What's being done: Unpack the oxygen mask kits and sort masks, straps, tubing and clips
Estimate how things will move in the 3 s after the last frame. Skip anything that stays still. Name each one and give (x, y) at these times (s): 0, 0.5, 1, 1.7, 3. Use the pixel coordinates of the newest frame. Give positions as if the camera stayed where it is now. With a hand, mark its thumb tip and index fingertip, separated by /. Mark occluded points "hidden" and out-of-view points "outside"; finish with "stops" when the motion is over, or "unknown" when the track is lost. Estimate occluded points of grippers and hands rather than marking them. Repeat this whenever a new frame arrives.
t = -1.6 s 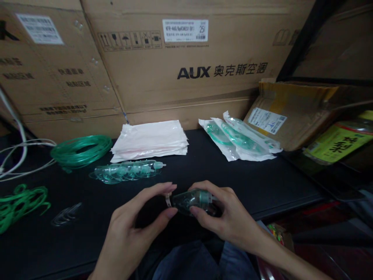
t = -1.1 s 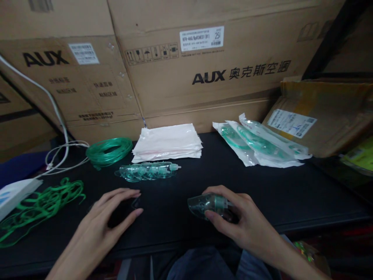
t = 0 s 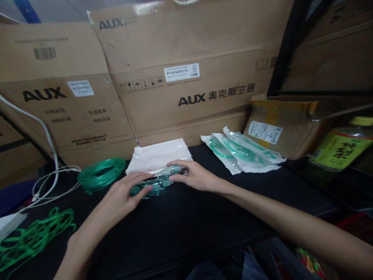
clear green oxygen mask: (168, 174) (160, 183) (158, 184) (166, 181) hidden
white plastic kit pouch: (254, 147) (254, 147) (254, 147) (254, 147) (229, 129)
coiled green tubing: (258, 151) (258, 151) (258, 151) (258, 151) (241, 148)
left hand: (153, 186)/(155, 176) (153, 188)/(154, 174) (153, 189)/(156, 177) (155, 188)/(157, 177) (184, 148)/(188, 148)
right hand: (169, 180)/(165, 168) (167, 188)/(159, 172) (170, 189)/(158, 175) (170, 187)/(163, 168) (226, 111)/(228, 117)

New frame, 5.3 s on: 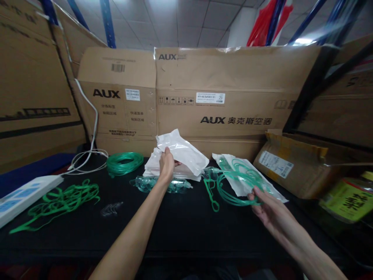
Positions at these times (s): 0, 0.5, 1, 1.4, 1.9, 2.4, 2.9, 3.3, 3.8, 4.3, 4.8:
white plastic kit pouch: (183, 154) (176, 158) (176, 160) stops
coiled green tubing: (238, 189) (248, 200) (246, 203) (245, 205) (226, 222) (211, 215) (202, 220) (194, 217) (193, 216) (194, 213) (195, 212)
clear green oxygen mask: (211, 174) (220, 183) (220, 182) (220, 183) (228, 193) (230, 197) (232, 214) (228, 225) (232, 232) (233, 226) (231, 234)
green elastic strap: (212, 194) (220, 200) (218, 199) (216, 200) (211, 195) (211, 192) (211, 196) (214, 200) (221, 202) (220, 205) (227, 206)
left hand: (167, 147)/(172, 149) (160, 151)/(141, 140) (184, 156)/(176, 152) (188, 168)/(175, 158) (193, 159)/(186, 157) (243, 247)/(227, 229) (201, 246)/(204, 243) (223, 246)/(219, 232) (221, 238)/(220, 234) (213, 229)/(218, 231) (207, 232)/(214, 244)
right hand: (252, 188)/(252, 193) (264, 200)/(259, 207) (259, 201)/(255, 213) (257, 206)/(253, 217) (236, 236)/(216, 239) outside (235, 220)/(225, 216) (231, 236)/(221, 232) (228, 239)/(221, 235) (223, 233)/(220, 235) (223, 239)/(217, 238)

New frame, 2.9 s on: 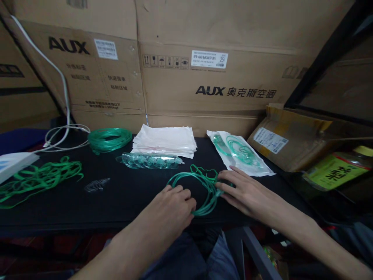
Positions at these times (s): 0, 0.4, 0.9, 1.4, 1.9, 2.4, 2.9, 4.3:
coiled green tubing: (192, 193) (185, 190) (184, 189) (184, 187) (185, 186) (183, 187) (186, 186) (183, 193)
clear green oxygen mask: (221, 187) (217, 197) (220, 203) (222, 199) (219, 206) (231, 198) (238, 188) (239, 191)
green elastic strap: (202, 171) (205, 175) (211, 177) (211, 180) (218, 181) (226, 177) (240, 201) (241, 203)
left hand: (189, 215)/(192, 213) (210, 215)/(207, 203) (209, 208)/(208, 205) (201, 202)/(206, 203) (196, 204)/(202, 214) (195, 202)/(200, 216) (206, 208)/(209, 198) (180, 217)/(192, 216)
right hand: (224, 192)/(215, 189) (219, 206)/(210, 202) (216, 209)/(209, 206) (211, 205)/(208, 206) (210, 210)/(205, 209) (232, 202)/(221, 194) (240, 173)/(235, 179) (238, 173)/(227, 177)

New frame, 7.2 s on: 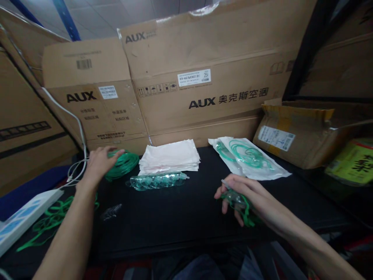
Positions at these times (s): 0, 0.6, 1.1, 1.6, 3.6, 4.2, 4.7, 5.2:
clear green oxygen mask: (235, 199) (197, 182) (190, 181) (199, 185) (196, 216) (197, 215) (198, 215) (203, 216)
green elastic strap: (247, 214) (223, 208) (211, 217) (203, 235) (191, 269) (192, 266) (194, 267) (196, 275)
left hand: (125, 147)/(120, 149) (189, 177)/(192, 173) (186, 173)/(188, 175) (193, 191)/(190, 195) (198, 215)/(198, 226) (198, 215)/(198, 226) (197, 216)/(199, 226) (200, 220)/(199, 235)
right hand: (225, 179)/(220, 194) (190, 169)/(185, 183) (199, 187)/(189, 185) (200, 196)/(192, 183) unknown

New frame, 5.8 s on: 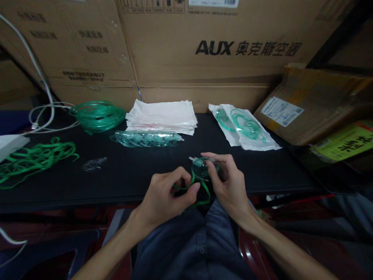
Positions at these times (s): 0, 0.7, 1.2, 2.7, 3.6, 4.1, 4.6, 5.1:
clear green oxygen mask: (205, 168) (205, 168) (214, 167) (213, 158) (197, 172) (195, 167) (193, 171) (194, 173)
green elastic strap: (197, 191) (184, 188) (193, 183) hidden (73, 151) stops
left hand: (195, 188)/(186, 194) (192, 174)/(189, 183) (195, 190)/(187, 202) unknown
right hand: (208, 165)/(208, 161) (199, 178)/(201, 156) (201, 170)/(214, 156) (208, 163)/(209, 146) (195, 184)/(193, 157) (192, 178)/(191, 156) (192, 179)/(186, 159) (192, 177)/(187, 167)

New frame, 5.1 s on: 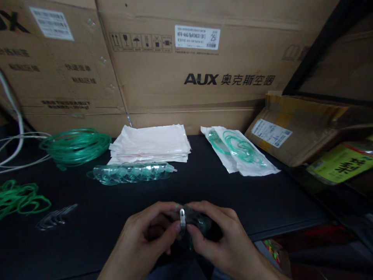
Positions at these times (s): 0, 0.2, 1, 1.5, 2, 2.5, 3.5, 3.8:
clear green oxygen mask: (191, 222) (190, 223) (184, 221) (188, 216) (194, 221) (195, 215) (188, 221) (191, 220)
left hand: (181, 223)/(182, 216) (181, 225)/(180, 219) (179, 225)/(182, 216) (179, 221)/(180, 215) (177, 226)/(179, 218) (180, 226)/(185, 223) (182, 226)/(188, 231) (183, 230)/(192, 231)
right hand: (189, 229)/(182, 215) (189, 235)/(180, 215) (189, 244)/(178, 205) (189, 233)/(181, 206) (194, 229)/(186, 220) (195, 224)/(185, 207) (200, 226)/(183, 215) (199, 223)/(184, 211)

